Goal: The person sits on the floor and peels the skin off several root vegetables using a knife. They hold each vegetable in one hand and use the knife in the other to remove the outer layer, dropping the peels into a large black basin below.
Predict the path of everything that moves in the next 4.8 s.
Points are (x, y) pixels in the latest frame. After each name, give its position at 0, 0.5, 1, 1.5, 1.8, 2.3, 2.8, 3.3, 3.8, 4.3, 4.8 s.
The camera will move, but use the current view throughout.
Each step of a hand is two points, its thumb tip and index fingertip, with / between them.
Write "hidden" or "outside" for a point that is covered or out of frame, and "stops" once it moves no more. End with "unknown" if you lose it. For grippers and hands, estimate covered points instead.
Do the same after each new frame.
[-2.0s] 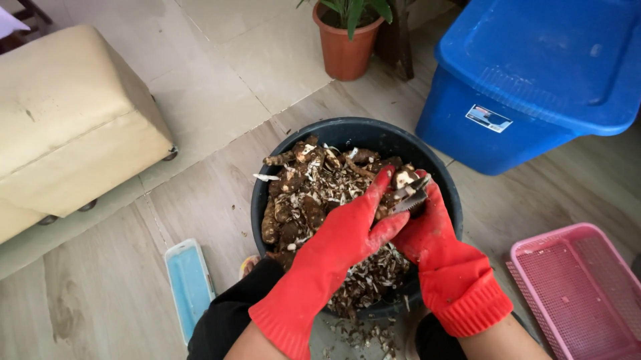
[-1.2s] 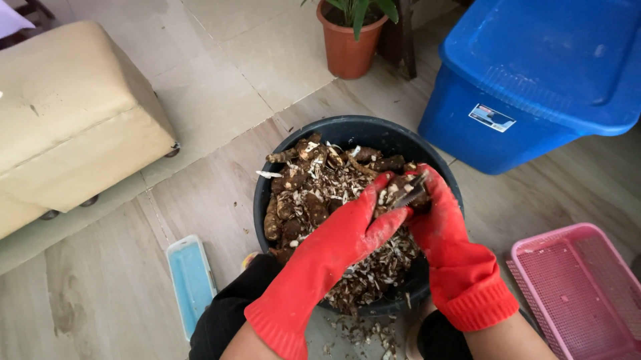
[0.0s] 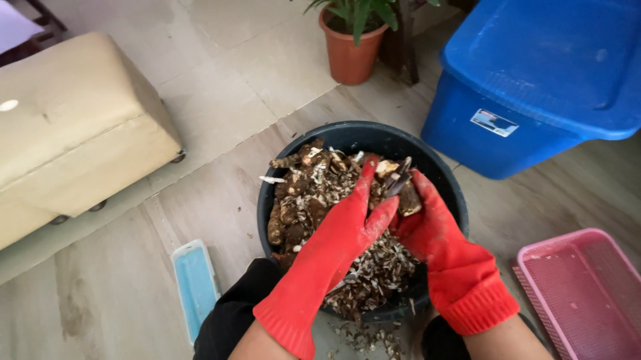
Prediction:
brown taro root: (401, 187) (405, 194) (407, 194) (404, 207) (404, 206) (403, 205) (403, 205) (410, 213) (408, 211) stops
small metal knife: (398, 181) (403, 193) (378, 171) (384, 176) (388, 183) (388, 183) (370, 175) (380, 184) (383, 184) (388, 180) (389, 185)
left hand: (393, 204)/(372, 164) (401, 220)/(378, 170) (367, 184)/(367, 173) (372, 187)/(367, 184) (379, 196)/(368, 188) (383, 199)/(377, 192) (383, 191)/(353, 167) (390, 200)/(365, 176) (390, 202)/(360, 181) (386, 197)/(366, 189) (376, 189)/(364, 186)
right hand: (407, 164)/(391, 181) (412, 176)/(392, 177) (412, 172)/(399, 171) (407, 187)/(397, 183) (405, 187)/(400, 189) (410, 183)/(404, 184) (404, 183)/(389, 195) (412, 190)/(395, 202) (411, 188)/(397, 199) stops

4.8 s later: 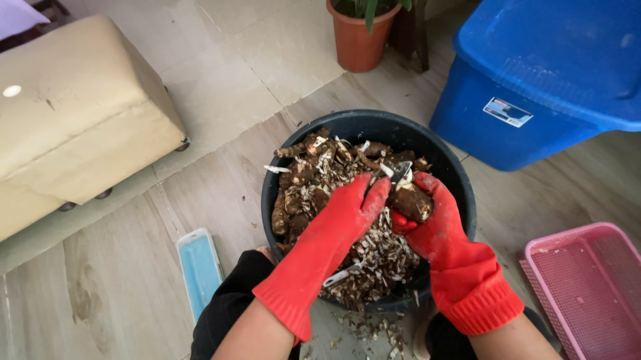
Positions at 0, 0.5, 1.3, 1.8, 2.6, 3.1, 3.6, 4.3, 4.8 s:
brown taro root: (411, 200) (414, 184) (421, 209) (417, 205) (415, 202) (416, 204) (407, 191) (414, 209) (417, 209)
small metal knife: (396, 176) (368, 160) (388, 180) (390, 178) (389, 186) (398, 185) (412, 215) (385, 178) (392, 181)
left hand: (383, 180)/(369, 177) (383, 180)/(370, 188) (408, 206)/(383, 178) (391, 185)/(366, 175) (401, 203)/(374, 197) (414, 207)/(373, 183) (423, 226)/(401, 218) (409, 225)/(377, 180) (406, 207)/(375, 174)
right hand: (414, 177)/(406, 188) (421, 169)/(403, 175) (418, 185)/(402, 195) (418, 186)/(403, 192) (411, 179)/(404, 189) (415, 181)/(411, 185) (415, 175)/(408, 174) (415, 188)/(400, 196) (415, 189)/(400, 195)

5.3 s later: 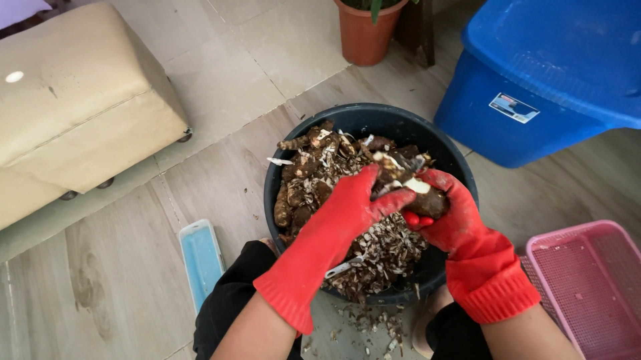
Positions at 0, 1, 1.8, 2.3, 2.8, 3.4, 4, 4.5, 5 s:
brown taro root: (425, 198) (418, 197) (402, 186) (409, 199) (415, 206) (413, 197) (413, 198) (410, 195) (419, 201)
small metal knife: (405, 171) (396, 175) (404, 189) (385, 162) (395, 177) (396, 166) (401, 179) (385, 162) (397, 164)
left hand: (422, 190)/(384, 165) (405, 192)/(377, 182) (414, 196)/(392, 194) (400, 201)/(365, 160) (395, 192)/(379, 179) (411, 205)/(374, 178) (408, 195)/(380, 186) (409, 200)/(377, 174) (421, 202)/(391, 177)
right hand: (424, 177)/(408, 180) (417, 177)/(404, 179) (409, 171)/(401, 178) (405, 177)/(395, 182) (411, 182)/(403, 188) (411, 172)/(401, 182) (420, 181)/(413, 184) (415, 169)/(402, 175) (420, 179)/(402, 181)

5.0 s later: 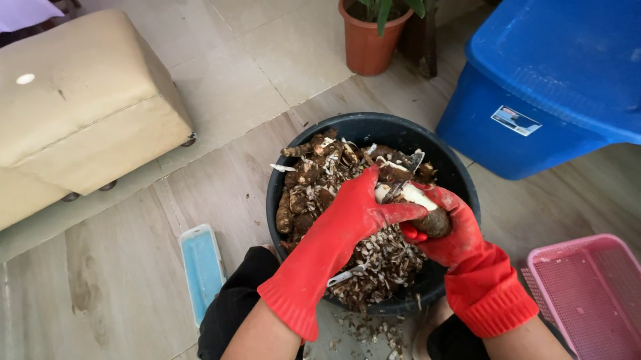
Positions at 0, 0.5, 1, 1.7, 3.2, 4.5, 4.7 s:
brown taro root: (424, 210) (424, 204) (426, 207) (417, 199) (418, 206) (424, 202) (421, 200)
small metal knife: (404, 173) (404, 172) (415, 187) (397, 172) (397, 167) (410, 184) (418, 195)
left hand: (428, 211)/(396, 186) (434, 212)/(397, 188) (430, 202)/(399, 198) (418, 204)/(386, 188) (414, 198)/(380, 184) (431, 219)/(395, 186) (426, 215)/(396, 194)
right hand: (425, 188)/(407, 190) (424, 184)/(408, 187) (429, 181)/(418, 188) (418, 172)/(412, 181) (419, 182)/(406, 191) (426, 174)/(416, 187) (425, 174)/(417, 184)

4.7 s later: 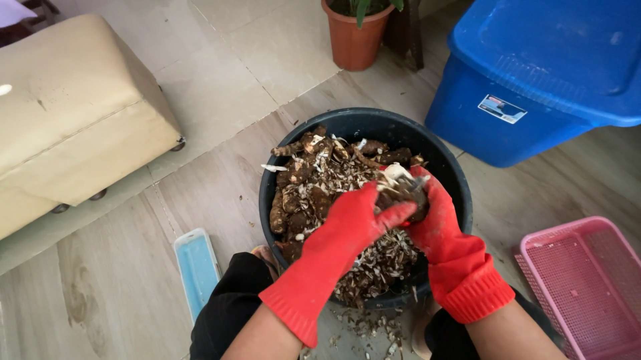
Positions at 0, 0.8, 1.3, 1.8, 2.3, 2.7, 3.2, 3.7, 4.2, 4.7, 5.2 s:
brown taro root: (408, 195) (420, 179) (408, 198) (409, 197) (410, 197) (404, 196) (404, 198) (405, 197) (406, 192) (411, 196) (414, 196)
small metal knife: (405, 190) (385, 176) (372, 168) (383, 170) (389, 174) (386, 161) (393, 166) (390, 178) (383, 175) (391, 172) (397, 178)
left hand: (413, 210)/(384, 190) (353, 189)/(343, 178) (393, 193)/(365, 178) (398, 190)/(369, 184) (388, 190)/(365, 192) (380, 182)/(357, 171) (383, 186)/(363, 173) (412, 209)/(377, 187) (407, 200)/(381, 199) (397, 193)/(367, 180) (395, 190)/(374, 195)
right hand: (410, 169)/(403, 179) (430, 155)/(400, 170) (412, 172)/(388, 174) (414, 177)/(396, 174) (415, 175)/(396, 172) (413, 174)/(394, 173) (412, 177)/(395, 175) (415, 179)/(401, 176) (411, 163)/(398, 168) (415, 175)/(405, 177) (421, 173)/(410, 173)

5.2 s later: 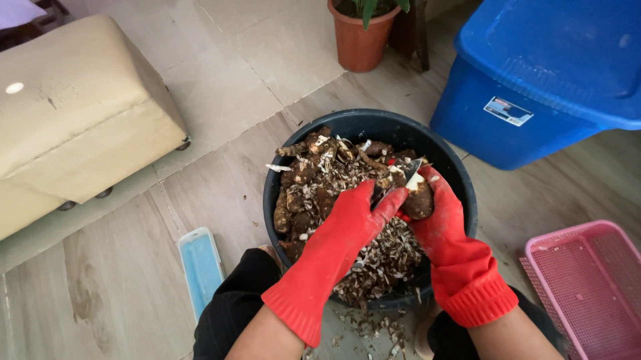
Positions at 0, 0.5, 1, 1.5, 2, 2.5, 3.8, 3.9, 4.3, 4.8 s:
brown taro root: (417, 196) (413, 178) (432, 159) (437, 162) (412, 181) (412, 178) (418, 172) (421, 181) (414, 177) (407, 183)
small metal knife: (401, 178) (371, 166) (402, 177) (395, 179) (398, 166) (417, 178) (423, 195) (408, 163) (433, 205) (391, 158)
left hand: (398, 190)/(377, 195) (369, 192)/(356, 170) (384, 186)/(376, 208) (384, 210)/(366, 192) (384, 189)/(370, 180) (409, 197)/(392, 202) (403, 209)/(400, 211) (390, 184)/(395, 194) (412, 214)/(407, 241) (379, 176)/(376, 178)
right hand: (424, 174)/(413, 173) (426, 154)/(403, 162) (419, 156)/(428, 143) (436, 149)/(430, 148) (416, 157)/(413, 161) (422, 163)/(409, 152) (430, 155)/(407, 152) (427, 163)/(409, 159) (423, 163)/(408, 152) (412, 155)/(408, 168)

